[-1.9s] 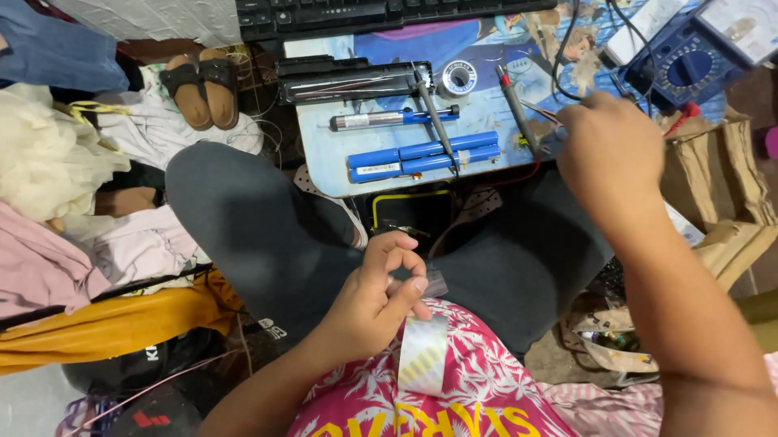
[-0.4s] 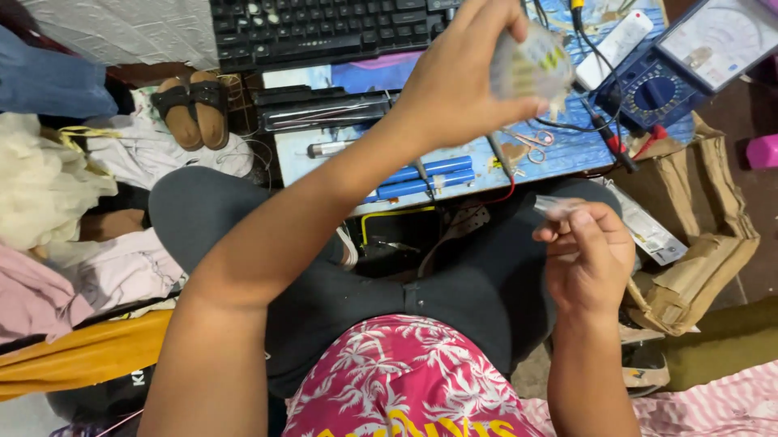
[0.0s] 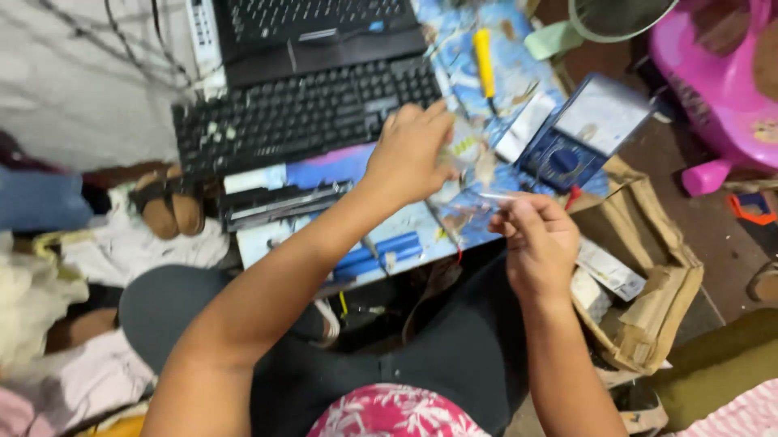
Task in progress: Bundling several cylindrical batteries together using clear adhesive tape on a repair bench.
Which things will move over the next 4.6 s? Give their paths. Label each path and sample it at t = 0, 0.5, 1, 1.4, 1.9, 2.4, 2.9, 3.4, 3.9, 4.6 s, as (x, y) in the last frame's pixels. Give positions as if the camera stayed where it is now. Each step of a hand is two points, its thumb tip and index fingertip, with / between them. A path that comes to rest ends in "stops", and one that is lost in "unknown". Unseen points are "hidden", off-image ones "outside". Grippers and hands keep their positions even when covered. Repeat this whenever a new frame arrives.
roll of clear tape: (462, 148) (475, 127) stops
strip of clear tape: (496, 198) (477, 200) (457, 213) (463, 217) (534, 229) (448, 226) (427, 234) (427, 242) (415, 231) (413, 233)
black multimeter probe: (373, 250) (373, 250) (373, 250) (373, 250) (462, 260) hidden hidden hidden hidden hidden
left hand: (454, 177)/(445, 141) (423, 204)/(411, 195) (399, 248)/(393, 212) (401, 228)/(398, 208) (453, 295)/(461, 287) (402, 244)/(391, 210) (429, 257)/(421, 213) (421, 246)/(422, 238) (408, 242)/(402, 221) (405, 245)/(396, 223)
right hand: (521, 204)/(516, 207) (500, 205)/(495, 207) (481, 214)/(478, 212) (486, 221)/(481, 220) (554, 242)/(551, 242) (463, 228)/(467, 223) (456, 237)/(453, 231) (446, 260)/(438, 231) (426, 228)/(426, 224) (425, 229)/(421, 223)

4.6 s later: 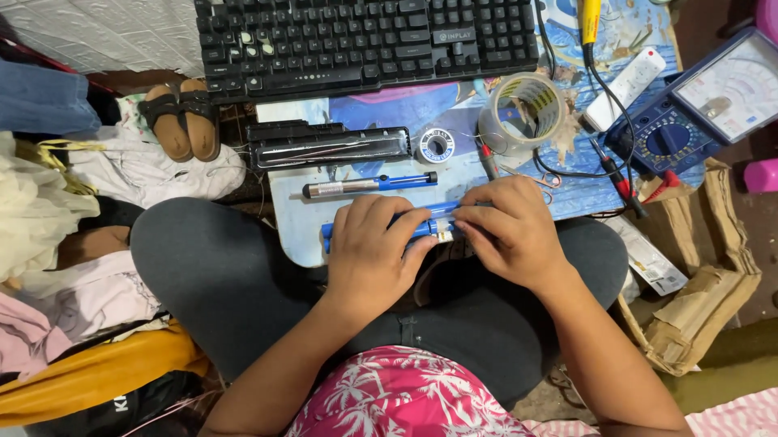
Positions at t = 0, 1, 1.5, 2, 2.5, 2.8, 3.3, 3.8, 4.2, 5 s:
right hand: (458, 222)/(453, 214) (463, 225)/(449, 221) (458, 224)/(449, 219) (459, 229)/(449, 221) (458, 233)/(449, 223) (456, 232)/(449, 222) (456, 231)/(448, 223) (454, 233)/(446, 220) (446, 239)/(444, 216) (551, 225)/(537, 191)

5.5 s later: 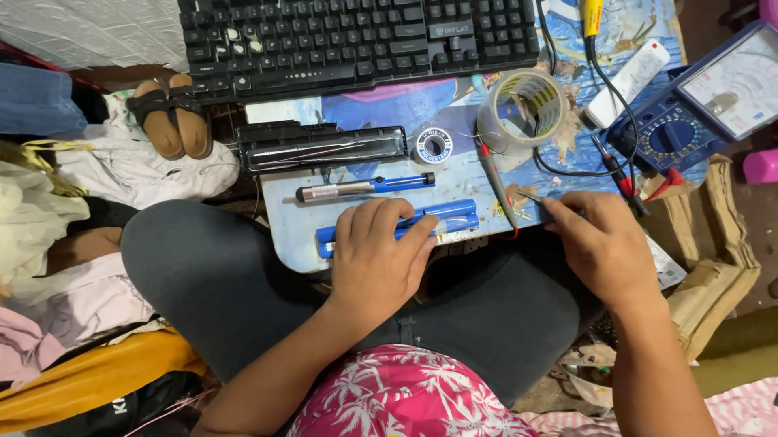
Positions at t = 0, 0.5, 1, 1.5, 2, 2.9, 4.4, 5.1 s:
small metal scissors: (535, 200) (522, 214) (476, 219) (476, 218) (480, 216) (479, 216) (469, 215) (461, 217)
left hand: (429, 237)/(431, 221) (431, 234)/(441, 225) (431, 233)/(441, 225) (442, 234)/(442, 220) (459, 229)/(461, 224) (455, 230)/(462, 225) (440, 231)/(442, 226) (439, 232)/(444, 228)
right hand: (553, 220)/(549, 202) (550, 219)/(535, 209) (500, 211)/(480, 212) (502, 211)/(482, 212) (505, 211)/(485, 209) (506, 210)/(484, 211) (499, 210)/(478, 211) (491, 214)/(468, 213)

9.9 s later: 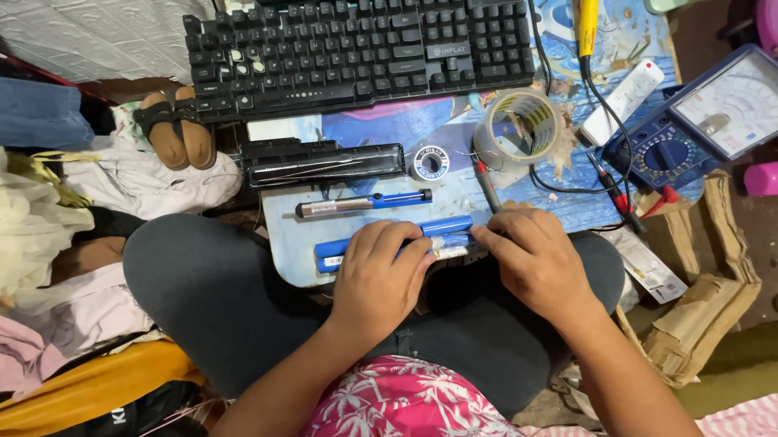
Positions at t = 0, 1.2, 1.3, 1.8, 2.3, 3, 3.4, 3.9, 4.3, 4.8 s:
small metal scissors: (466, 235) (475, 235) (476, 235) (493, 240) (507, 235) (479, 278) (475, 315) (497, 243) (495, 236) (480, 243)
left hand: (433, 252)/(428, 239) (457, 248)/(459, 240) (465, 262)/(462, 237) (433, 243)/(435, 237) (435, 257)/(435, 241) (461, 249)/(458, 257) (481, 280)/(470, 287) (431, 260)/(433, 247) (428, 255)/(433, 246) (428, 253)/(433, 246)
right hand: (494, 233)/(473, 230) (505, 235)/(483, 230) (505, 235)/(484, 231) (478, 240)/(482, 218) (471, 249)/(461, 237) (503, 276)/(491, 263) (471, 328)/(457, 284) (511, 248)/(506, 236) (511, 242)/(507, 231) (498, 243)/(492, 231)

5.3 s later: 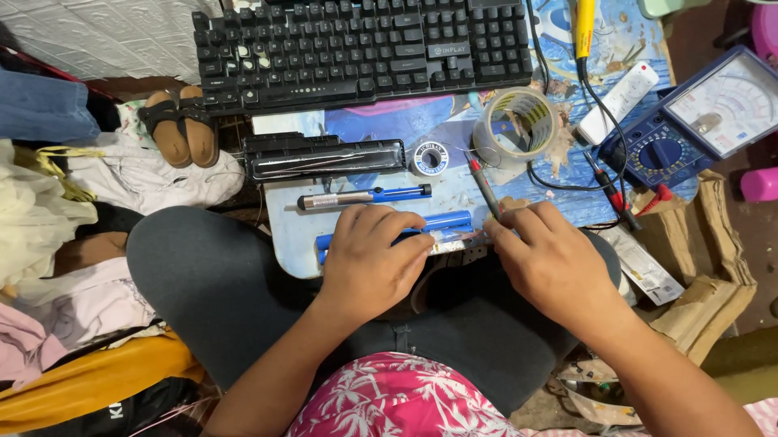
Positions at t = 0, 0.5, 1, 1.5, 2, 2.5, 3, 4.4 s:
small metal scissors: (475, 237) (474, 237) (477, 236) (470, 238) (472, 240) (471, 239) (466, 239) (456, 241)
left hand: (426, 246)/(430, 239) (436, 246)/(432, 234) (453, 244)/(445, 238) (453, 239)/(442, 236) (449, 231)/(437, 233) stops
right hand: (498, 237)/(491, 227) (491, 238)/(489, 228) (495, 240)/(490, 223) (489, 240)/(487, 228) (490, 242)/(486, 235) (493, 242)/(489, 237) (488, 241)/(481, 235) (473, 239)/(470, 238)

